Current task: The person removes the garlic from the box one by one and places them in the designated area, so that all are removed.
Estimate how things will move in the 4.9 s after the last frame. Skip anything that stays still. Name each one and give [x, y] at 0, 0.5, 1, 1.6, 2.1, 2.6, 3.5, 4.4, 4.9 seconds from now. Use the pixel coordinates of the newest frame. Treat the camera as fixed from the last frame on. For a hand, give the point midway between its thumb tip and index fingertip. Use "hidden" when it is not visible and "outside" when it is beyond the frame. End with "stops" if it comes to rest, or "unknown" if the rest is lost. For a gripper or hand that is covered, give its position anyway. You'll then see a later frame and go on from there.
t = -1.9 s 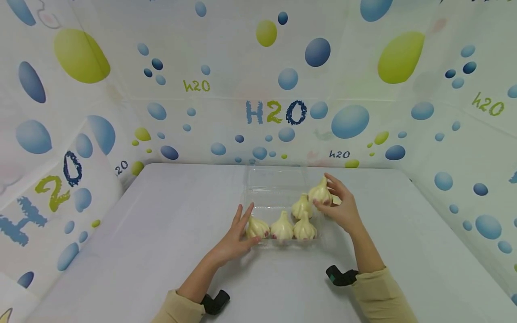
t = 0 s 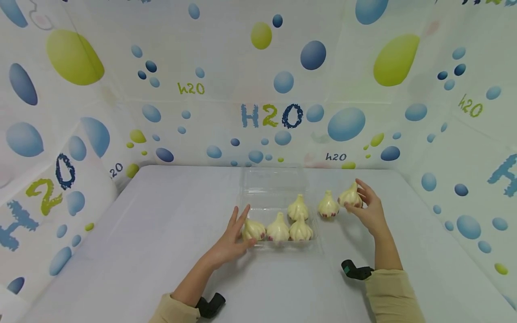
right hand: [344, 190] [349, 196] [346, 200] [343, 199] [346, 198] [351, 190] [334, 187] [316, 188] [299, 193]

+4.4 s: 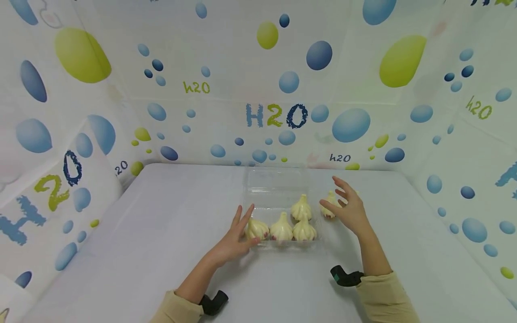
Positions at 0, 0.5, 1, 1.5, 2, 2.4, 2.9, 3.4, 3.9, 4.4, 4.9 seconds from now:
white garlic bulb: [302, 209] [302, 209] [302, 209] [302, 209] [297, 209] [296, 206] [298, 198] [303, 195] [316, 193] [332, 191] [349, 189]
right hand: [320, 189] [303, 193] [294, 199] [290, 203] [289, 203] [286, 201] [288, 195] [296, 191] [309, 189] [325, 186] [344, 185]

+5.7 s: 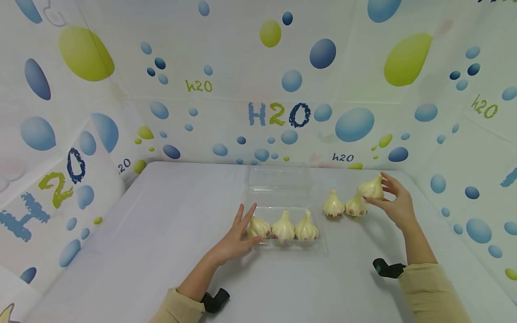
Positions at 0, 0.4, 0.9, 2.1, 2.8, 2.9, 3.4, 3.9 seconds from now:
white garlic bulb: [372, 189] [378, 193] [378, 197] [377, 206] stops
right hand: [368, 184] [374, 187] [375, 192] [371, 202] [374, 192] [373, 192] [374, 189] [359, 187]

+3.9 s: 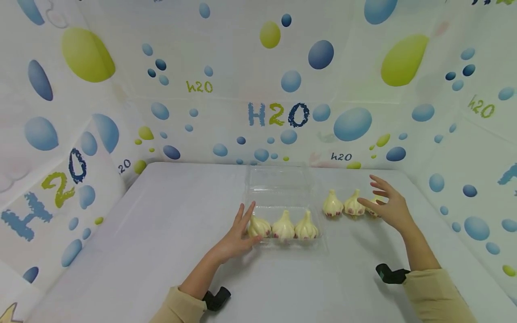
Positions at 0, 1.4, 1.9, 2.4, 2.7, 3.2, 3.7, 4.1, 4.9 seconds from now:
right hand: [358, 186] [296, 199] [280, 203] [267, 208] [258, 211] [247, 220] [244, 223] stops

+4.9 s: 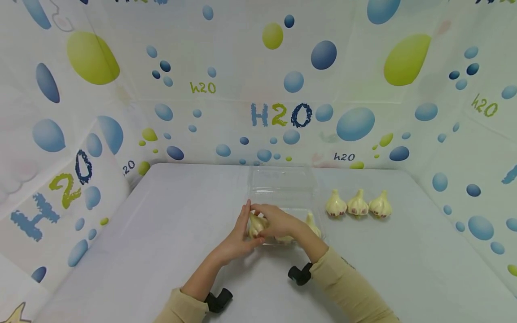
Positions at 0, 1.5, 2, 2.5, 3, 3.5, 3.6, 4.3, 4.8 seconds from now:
white garlic bulb: [258, 224] [281, 207] [297, 206] [311, 206] [325, 206] [339, 206] [342, 206] [351, 208] [348, 214]
right hand: [246, 223] [272, 200] [288, 200] [303, 201] [318, 201] [332, 201] [335, 200] [345, 203] [342, 210]

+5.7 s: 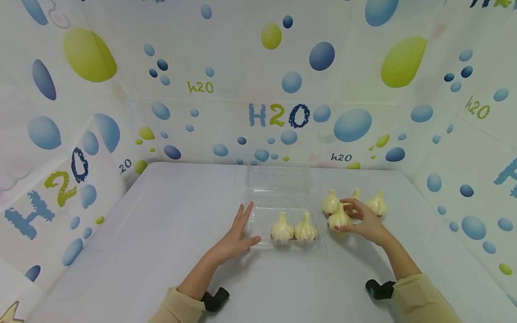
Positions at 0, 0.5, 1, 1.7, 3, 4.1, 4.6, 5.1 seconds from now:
right hand: [333, 214] [332, 216] [332, 215] [338, 209] [321, 203] [288, 213] [278, 216] [269, 219]

